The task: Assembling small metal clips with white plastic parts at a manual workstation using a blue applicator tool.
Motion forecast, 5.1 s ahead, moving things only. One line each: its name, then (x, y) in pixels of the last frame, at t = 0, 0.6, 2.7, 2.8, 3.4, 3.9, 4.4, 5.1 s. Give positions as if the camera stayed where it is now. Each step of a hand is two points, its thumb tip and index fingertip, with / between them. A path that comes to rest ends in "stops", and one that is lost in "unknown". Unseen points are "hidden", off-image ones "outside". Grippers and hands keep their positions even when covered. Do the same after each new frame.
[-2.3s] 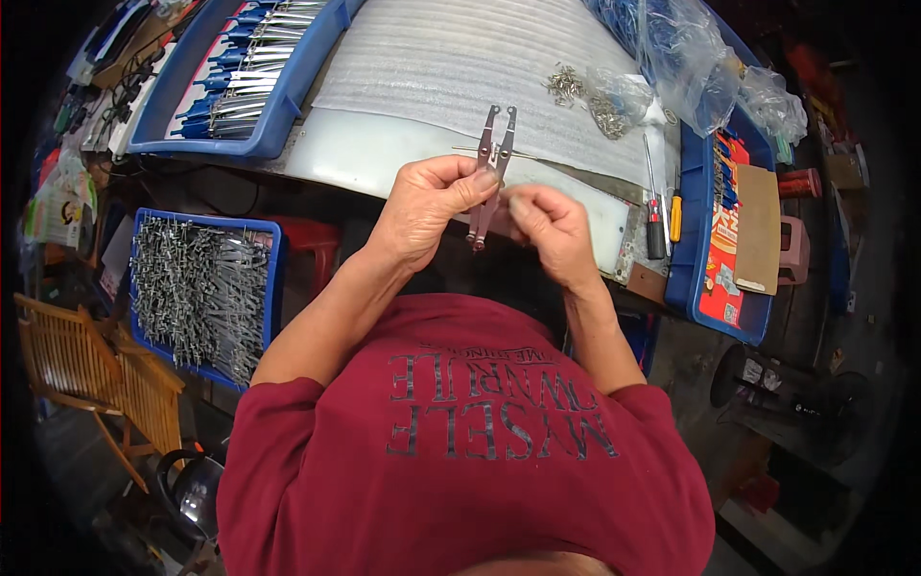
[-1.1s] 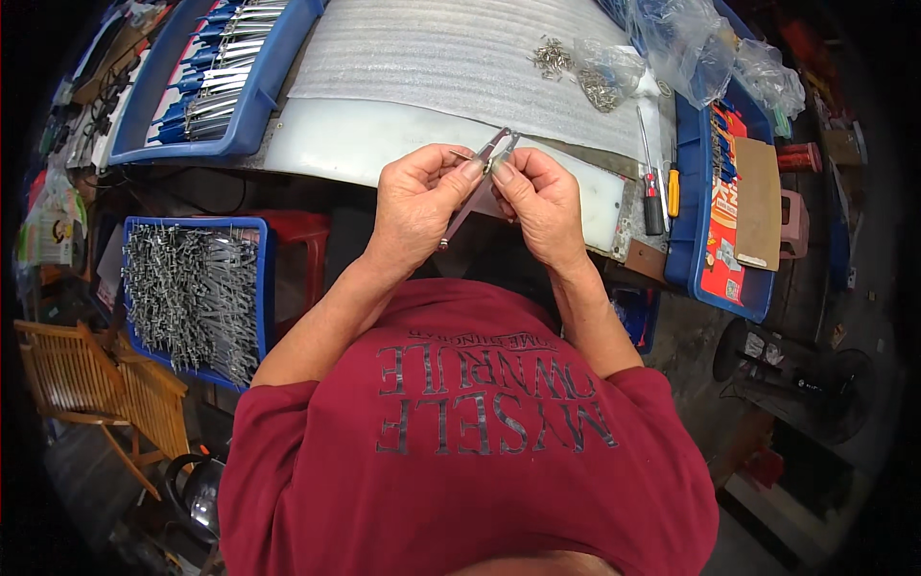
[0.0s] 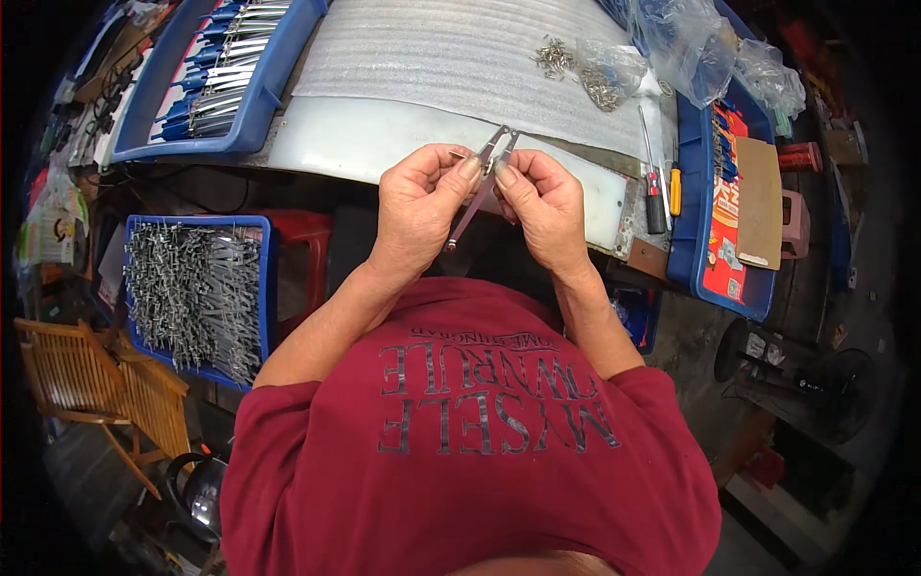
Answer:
metal compass legs with cross screw: (481, 181) (483, 186) (485, 198) (486, 198) (485, 209) (497, 195) (494, 172) (500, 167)
left hand: (472, 164)/(478, 157) (477, 170)/(479, 162) (486, 176)/(489, 175) (486, 176)/(490, 175) (490, 179)/(493, 182) (495, 185)/(512, 204) (477, 187)/(486, 160) (492, 185)/(491, 162)
right hand: (503, 167)/(494, 172) (496, 171)/(492, 171) (517, 163)/(509, 165) (518, 162)/(510, 165) (523, 154)/(519, 159) (540, 149)/(533, 148) (549, 153)/(537, 162) (536, 156)/(536, 172)

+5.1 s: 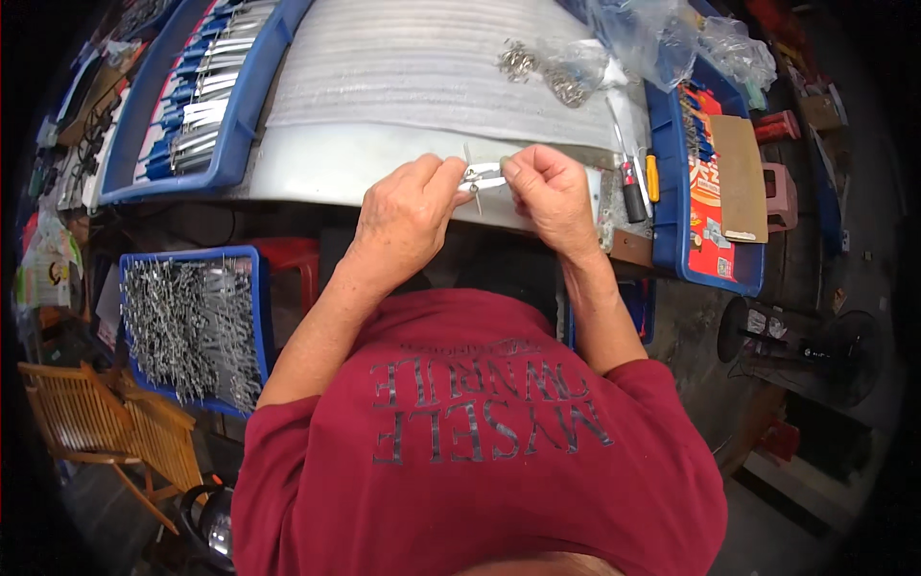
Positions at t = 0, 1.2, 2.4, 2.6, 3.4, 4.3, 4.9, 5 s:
metal compass legs with cross screw: (469, 177) (468, 159) (472, 153) (470, 150) (478, 181) (480, 202) (479, 218) (478, 218)
blue plastic compass head: hidden hidden (663, 44) (680, 56) (562, 164) (531, 201) (510, 214) (509, 214)
left hand: (463, 196)/(459, 174) (455, 172)/(456, 150) (454, 168)/(460, 144) (456, 167)/(460, 142) (463, 195)/(464, 169) (467, 217)/(470, 192) (473, 229)/(474, 203) (472, 229)/(472, 204)
right hand: (503, 163)/(505, 177) (616, 43)/(610, 35) (652, 50)/(649, 37) (674, 71)/(678, 48) (565, 180)/(558, 141) (547, 175)/(527, 195) (524, 186)/(502, 208) (525, 186)/(501, 208)

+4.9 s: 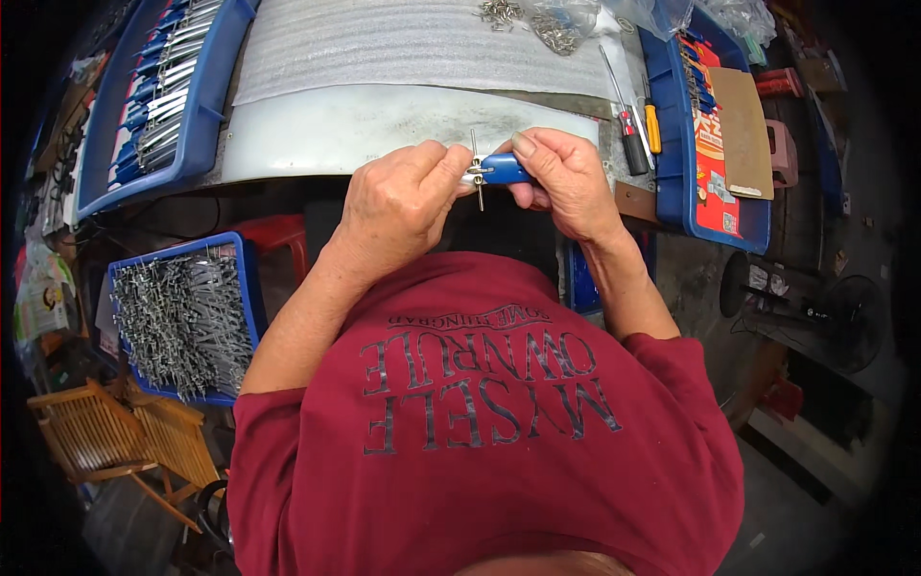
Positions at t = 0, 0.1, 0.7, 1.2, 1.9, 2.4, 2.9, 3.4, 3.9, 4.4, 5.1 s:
metal compass legs with cross screw: (469, 174) (468, 174) (469, 170) (469, 166) hidden hidden (466, 155) (455, 144) (438, 124) stops
blue plastic compass head: (504, 168) (503, 169) (505, 164) (505, 158) (505, 156) (505, 156) (503, 149) (491, 136) (469, 116) stops
right hand: (518, 137)/(495, 162) (518, 137)/(493, 162) (507, 191)/(503, 146) (507, 182)/(504, 141) (509, 178)/(506, 139) (509, 176)/(504, 139) (506, 177)/(500, 124) (531, 154)/(526, 102) (533, 49)/(532, 40) (516, 30)/(514, 28) (521, 35)/(521, 34)

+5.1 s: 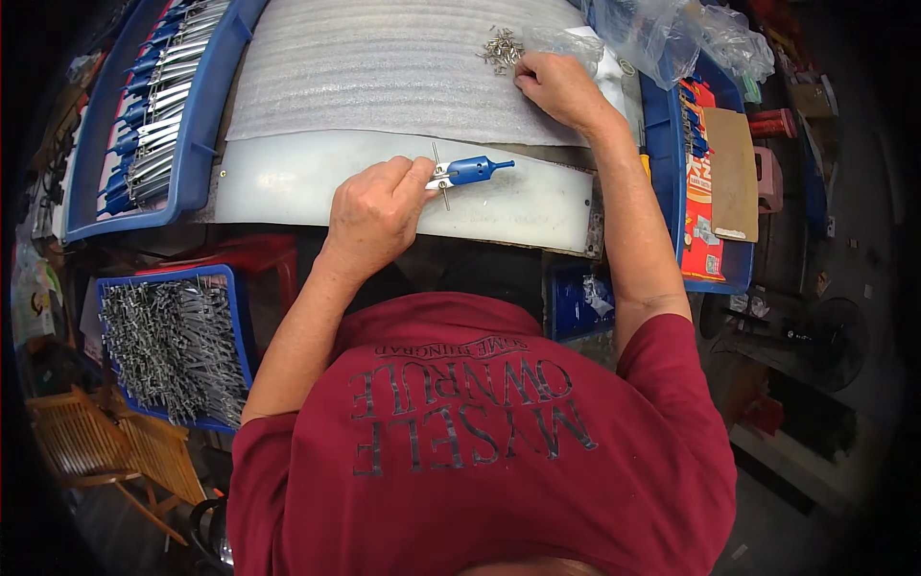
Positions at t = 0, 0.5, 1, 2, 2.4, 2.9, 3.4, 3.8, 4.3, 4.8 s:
right hand: (523, 77)/(522, 74) (519, 78)/(524, 73) (525, 79)/(526, 76) (495, 161)/(501, 160) (490, 162)/(495, 158) (493, 163)/(498, 162) (488, 162)/(493, 160) (484, 161)/(495, 158) (492, 161)/(500, 158) (508, 73)/(510, 68)

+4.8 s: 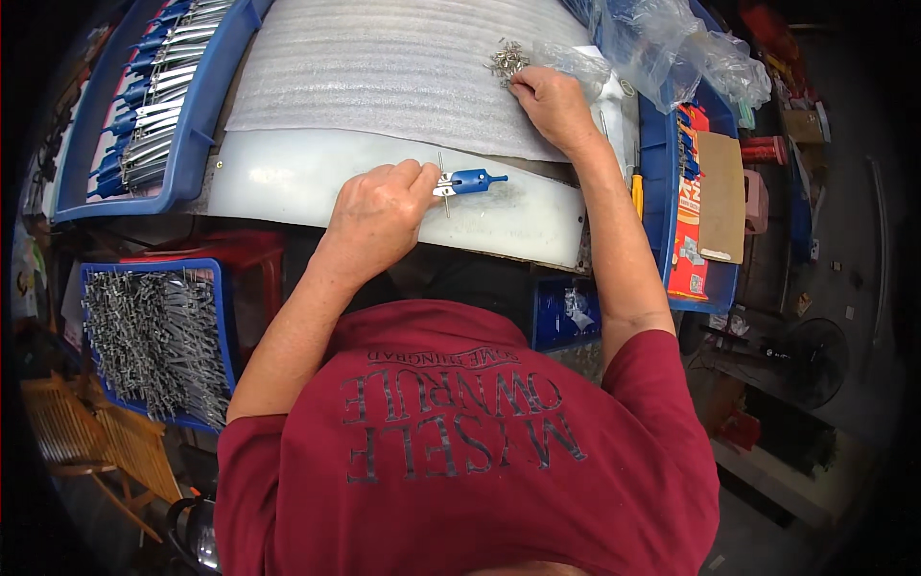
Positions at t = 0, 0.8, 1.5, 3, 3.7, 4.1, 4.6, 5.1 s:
metal compass legs with cross screw: (442, 186) (443, 183) (444, 184) (446, 192) (446, 212) (381, 21) outside outside
blue plastic compass head: (471, 181) (472, 180) (471, 180) (477, 188) (473, 210) (421, 15) outside outside
left hand: (432, 201)/(425, 185) (434, 197)/(424, 186) (428, 195)/(423, 188) (430, 207)/(433, 182) (427, 222)/(429, 203) (373, 39)/(376, 19) outside outside
right hand: (512, 86)/(514, 80) (497, 172)/(507, 173) (487, 177)/(497, 176) (488, 179)/(480, 180) (486, 191)/(487, 198) (501, 181)/(503, 159) (493, 204)/(494, 182) (496, 208)/(497, 188)

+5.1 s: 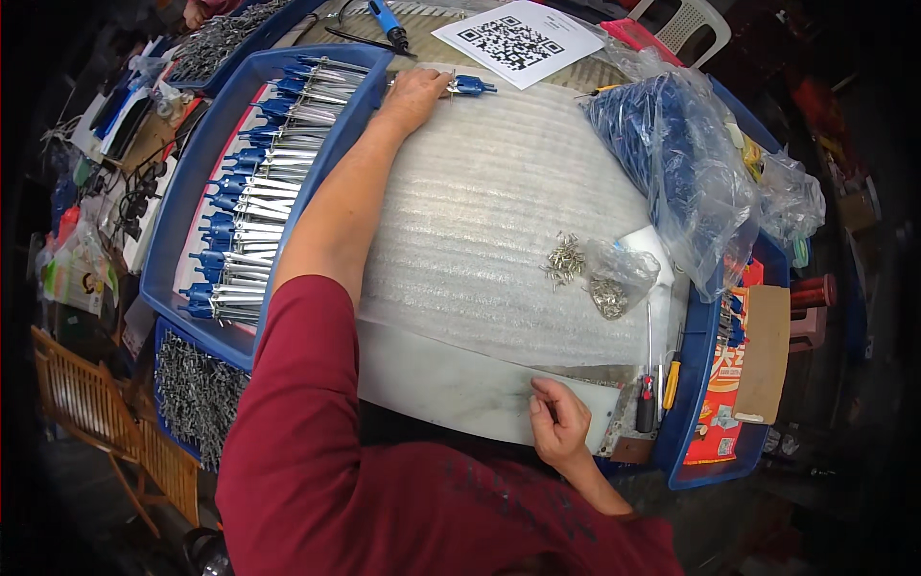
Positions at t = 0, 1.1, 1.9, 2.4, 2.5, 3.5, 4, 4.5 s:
left hand: (444, 91)/(447, 82) (449, 102)/(445, 87) (206, 394)/(192, 386) (199, 399)/(187, 396) (199, 394)/(187, 391) (185, 376)/(187, 376) stops
right hand: (534, 400)/(537, 383) (536, 396)/(539, 379) (565, 357)/(564, 341) stops

